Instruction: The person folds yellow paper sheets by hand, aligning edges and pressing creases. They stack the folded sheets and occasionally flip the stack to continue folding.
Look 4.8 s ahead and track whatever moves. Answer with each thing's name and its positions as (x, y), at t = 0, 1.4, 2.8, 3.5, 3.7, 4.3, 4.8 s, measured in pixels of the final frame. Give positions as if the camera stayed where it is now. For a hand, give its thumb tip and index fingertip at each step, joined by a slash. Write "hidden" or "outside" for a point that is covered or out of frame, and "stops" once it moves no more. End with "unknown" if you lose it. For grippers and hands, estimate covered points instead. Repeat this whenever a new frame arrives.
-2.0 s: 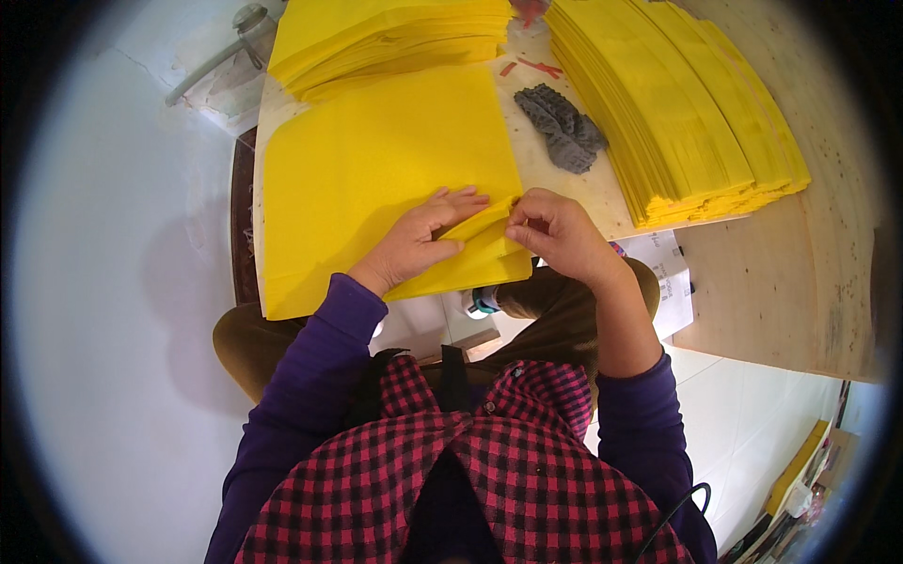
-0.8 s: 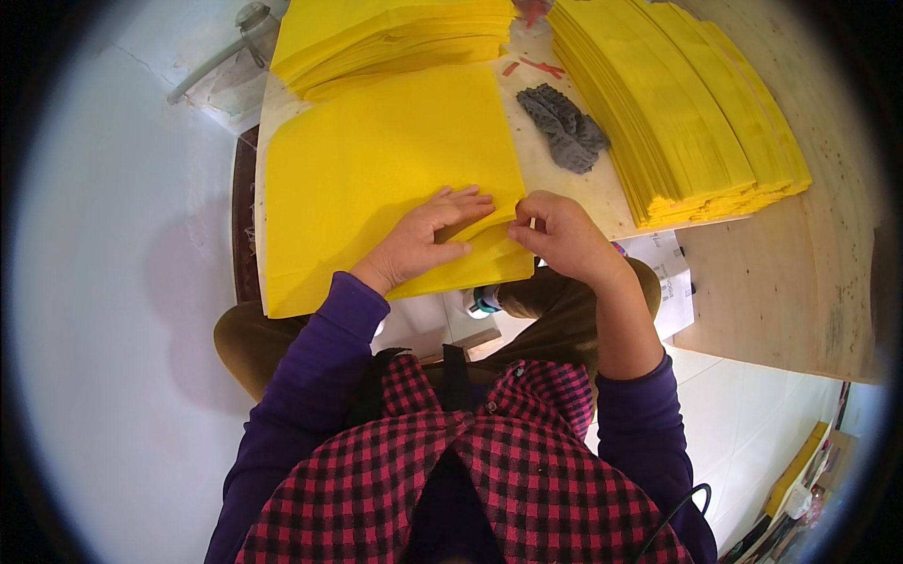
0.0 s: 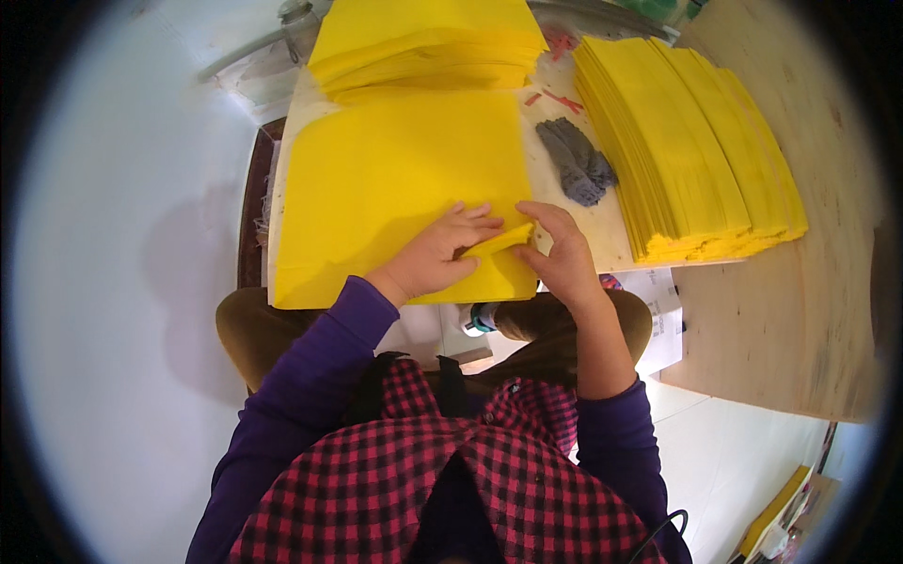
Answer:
stack of yellow paper sheets: (406, 197) (394, 205) (392, 204) (387, 211) (387, 208) (393, 209) (395, 210)
left hand: (473, 264)/(503, 230) (293, 267)/(284, 236) (287, 247)/(294, 235) (283, 235)/(291, 227) (279, 233)/(287, 224) (282, 241)/(288, 247) (292, 245)/(289, 258)
right hand: (526, 252)/(524, 209) (534, 250)/(520, 233) (539, 228)/(538, 217) (531, 199)/(528, 194) (533, 194)/(530, 186) (529, 221)/(524, 226) (523, 215)/(530, 208)

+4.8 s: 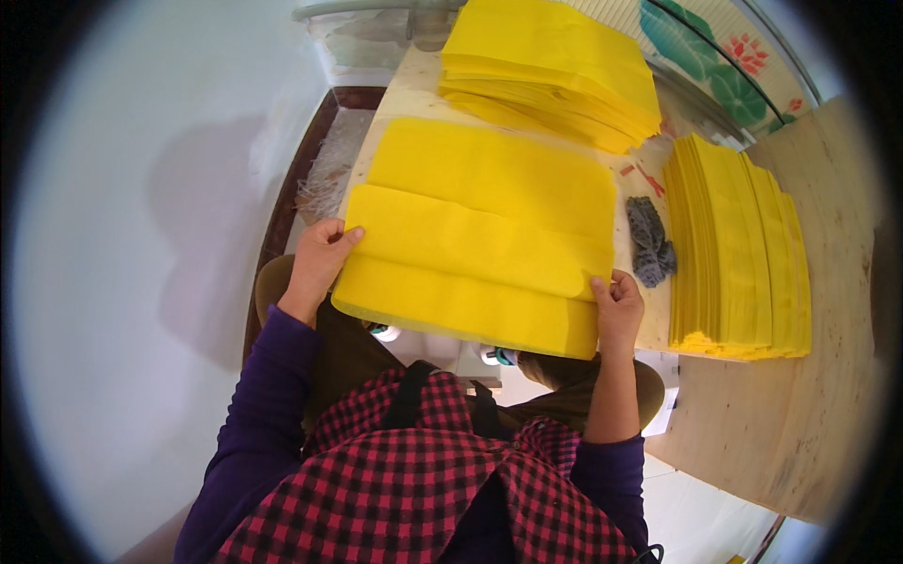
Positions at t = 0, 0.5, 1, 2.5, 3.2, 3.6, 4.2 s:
left hand: (361, 231)/(353, 244) (361, 231)/(347, 241) (363, 232)/(349, 237) (364, 234)/(353, 236) (554, 294)/(550, 249) (434, 249)/(410, 203) (423, 246)/(397, 200)
right hand: (594, 277)/(601, 272) (592, 280)/(611, 265) (593, 279)/(610, 264) (545, 263)/(588, 236) (550, 262)/(589, 236) (550, 262)/(589, 235) (504, 265)/(541, 227)

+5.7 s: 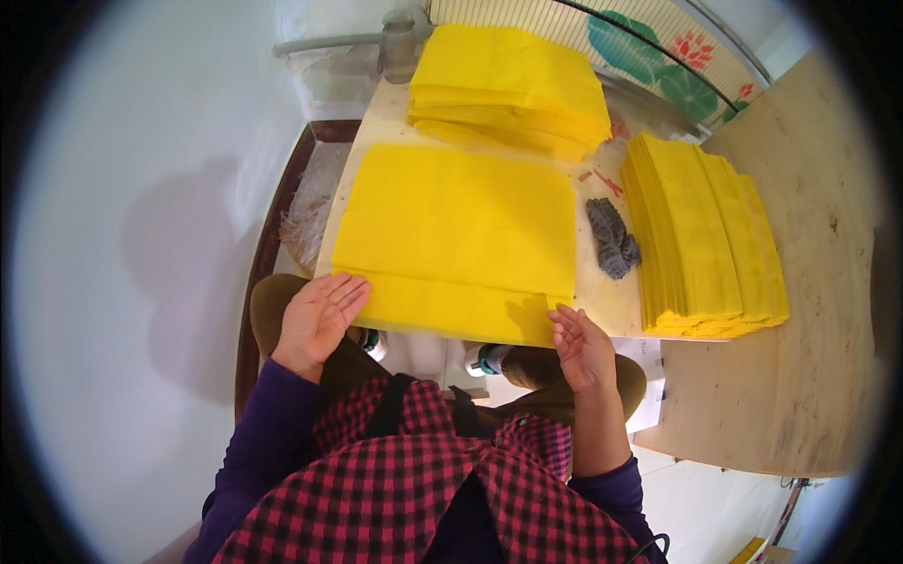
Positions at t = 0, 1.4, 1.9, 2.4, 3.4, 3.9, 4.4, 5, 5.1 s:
left hand: (326, 275)/(349, 273) (352, 183)/(366, 186) (350, 186)/(366, 189) (353, 188)/(364, 190) (357, 188)/(366, 188) (364, 180)/(369, 184) (365, 177)/(368, 180) (355, 187)/(360, 181) (351, 195)/(355, 190)
right hand: (582, 309)/(562, 307) (569, 219)/(570, 217) (573, 226)/(573, 217) (573, 229)/(576, 218) (559, 225)/(576, 206) (566, 214)/(566, 217) (568, 208)/(569, 212) (575, 219)/(573, 215) (573, 235)/(571, 227)

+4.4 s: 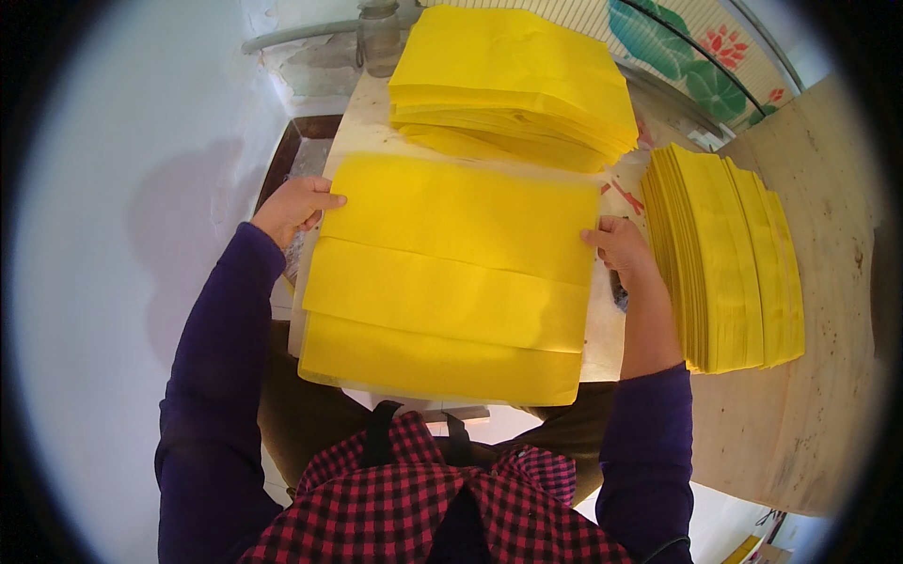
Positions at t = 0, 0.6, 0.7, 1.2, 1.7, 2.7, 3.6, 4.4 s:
left hand: (342, 198)/(346, 201) (331, 210)/(337, 203) (326, 222)/(331, 215) (326, 228)/(331, 224) (304, 211)/(317, 200) (437, 281)/(440, 237) unknown
right hand: (583, 231)/(584, 235) (591, 247)/(588, 241) (587, 266)/(585, 257) (575, 287)/(579, 281) (576, 288)/(579, 281) (619, 287)/(619, 261) (591, 292)/(588, 269) (419, 250)/(461, 212)

